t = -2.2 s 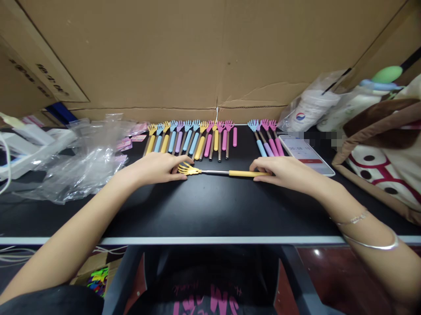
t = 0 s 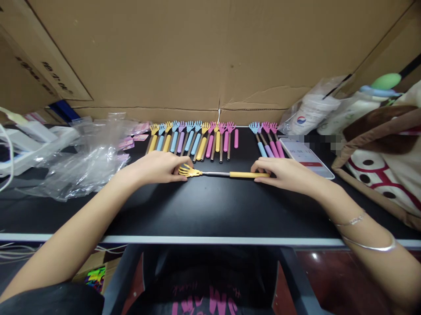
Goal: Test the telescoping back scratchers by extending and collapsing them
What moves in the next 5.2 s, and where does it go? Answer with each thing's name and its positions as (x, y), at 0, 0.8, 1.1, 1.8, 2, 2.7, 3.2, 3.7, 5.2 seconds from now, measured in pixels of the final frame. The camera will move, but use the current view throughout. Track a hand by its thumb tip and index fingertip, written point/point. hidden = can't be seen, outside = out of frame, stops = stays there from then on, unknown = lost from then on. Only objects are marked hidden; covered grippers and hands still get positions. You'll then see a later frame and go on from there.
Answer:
yellow telescoping back scratcher: (226, 174) (227, 176) (226, 177) (230, 172) (230, 174) (232, 175) (231, 170) (234, 155) (241, 155)
left hand: (185, 177)/(189, 168) (193, 180)/(189, 172) (200, 178)/(195, 175) (209, 173)/(206, 169) (210, 174)/(209, 170) (213, 178)/(212, 174) (210, 172)/(210, 167) (171, 153)/(166, 151) (146, 155)/(138, 153)
right hand: (257, 179)/(256, 175) (257, 179)/(256, 176) (256, 178)/(256, 175) (246, 177)/(245, 175) (243, 178)/(240, 174) (237, 180)/(233, 171) (247, 172)/(243, 168) (287, 159)/(285, 156) (323, 158)/(324, 158)

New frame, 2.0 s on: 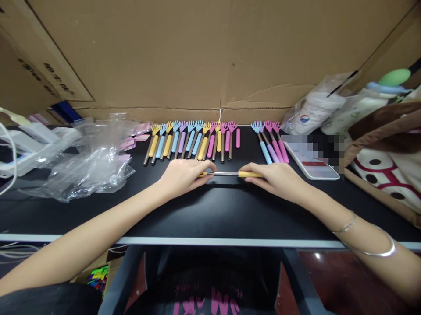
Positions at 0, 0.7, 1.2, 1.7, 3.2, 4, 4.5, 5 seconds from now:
yellow telescoping back scratcher: (232, 174) (233, 176) (233, 170) (236, 155) (243, 156) (240, 150) (235, 159) (233, 168)
left hand: (211, 174)/(210, 170) (215, 178)/(214, 174) (211, 173)/(211, 167) (172, 153)/(167, 152) (147, 155)/(139, 154) (147, 150)/(141, 151) (191, 160)/(180, 162) (211, 168)/(200, 169)
right hand: (245, 179)/(242, 174) (239, 180)/(234, 172) (249, 173)/(246, 168) (290, 159)/(289, 156) (327, 158)/(328, 158) (320, 156)/(328, 161) (271, 160)/(281, 165) (246, 168)/(253, 172)

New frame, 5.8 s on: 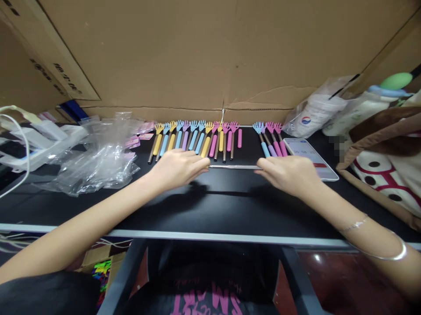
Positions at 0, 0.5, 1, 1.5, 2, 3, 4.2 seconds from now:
yellow telescoping back scratcher: (237, 167) (241, 155) (244, 156) (248, 160) (241, 159) (235, 169) (246, 157)
left hand: (206, 166)/(197, 167) (161, 152)/(151, 153) (150, 152)/(144, 155) (155, 157)/(149, 155) (176, 160)/(168, 162) (216, 171)/(206, 171) (174, 151)/(162, 155)
right hand: (256, 168)/(269, 170) (301, 159)/(317, 161) (318, 160)/(328, 163) (332, 168)/(337, 169) (298, 163)/(310, 166) (243, 171)/(250, 173) (287, 159)/(303, 161)

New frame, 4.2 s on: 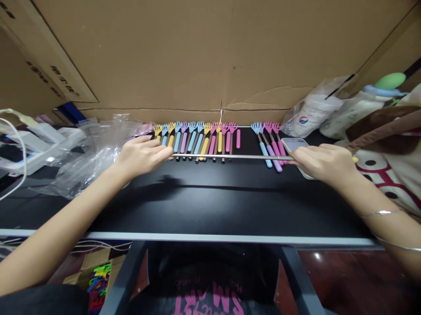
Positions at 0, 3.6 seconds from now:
yellow telescoping back scratcher: (245, 157) (257, 160)
right hand: (285, 159)/(301, 161) (311, 161)/(316, 161)

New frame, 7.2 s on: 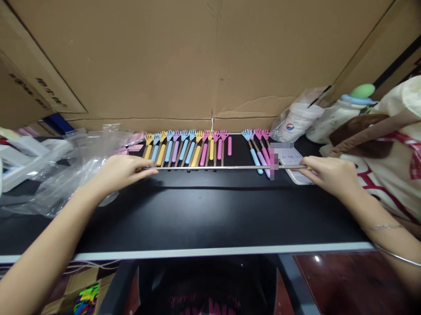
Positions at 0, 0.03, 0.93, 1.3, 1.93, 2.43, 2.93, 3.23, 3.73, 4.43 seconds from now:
yellow telescoping back scratcher: (241, 167) (241, 167) (236, 163) (236, 164) (231, 171) (227, 166) (228, 167) (227, 167) (225, 171) (223, 179)
right hand: (298, 167)/(308, 170) (298, 168)/(307, 170) (308, 165)/(314, 168) (308, 166)/(313, 167) (285, 171)/(291, 173) (291, 168)/(298, 171) (294, 169)/(301, 171) (287, 169)/(293, 171) (269, 172)/(273, 173) (245, 178)/(251, 179)

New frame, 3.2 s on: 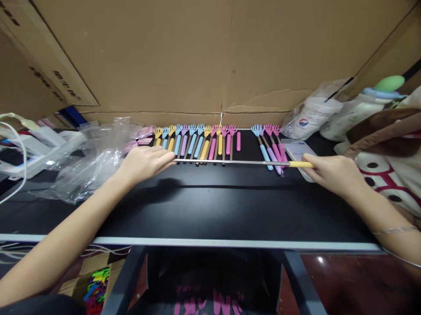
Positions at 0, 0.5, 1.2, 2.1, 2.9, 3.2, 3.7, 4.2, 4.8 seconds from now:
yellow telescoping back scratcher: (237, 162) (235, 166) (232, 174) (232, 173) (235, 169) (242, 160) (242, 157) stops
left hand: (177, 160)/(166, 164) (192, 165)/(181, 168) (215, 175)/(203, 176) (212, 175)/(206, 171) (204, 168)/(198, 169) (186, 158)/(181, 158) (160, 156)/(157, 157) (149, 157)/(146, 155) (146, 155)/(143, 153)
right hand: (299, 166)/(305, 168) (279, 169)/(283, 170) (255, 174)/(260, 175) (241, 176)/(242, 172) (255, 170)/(259, 170) (285, 162)/(292, 163) (303, 160)/(313, 159) (312, 159)/(319, 156) (316, 158)/(320, 155)

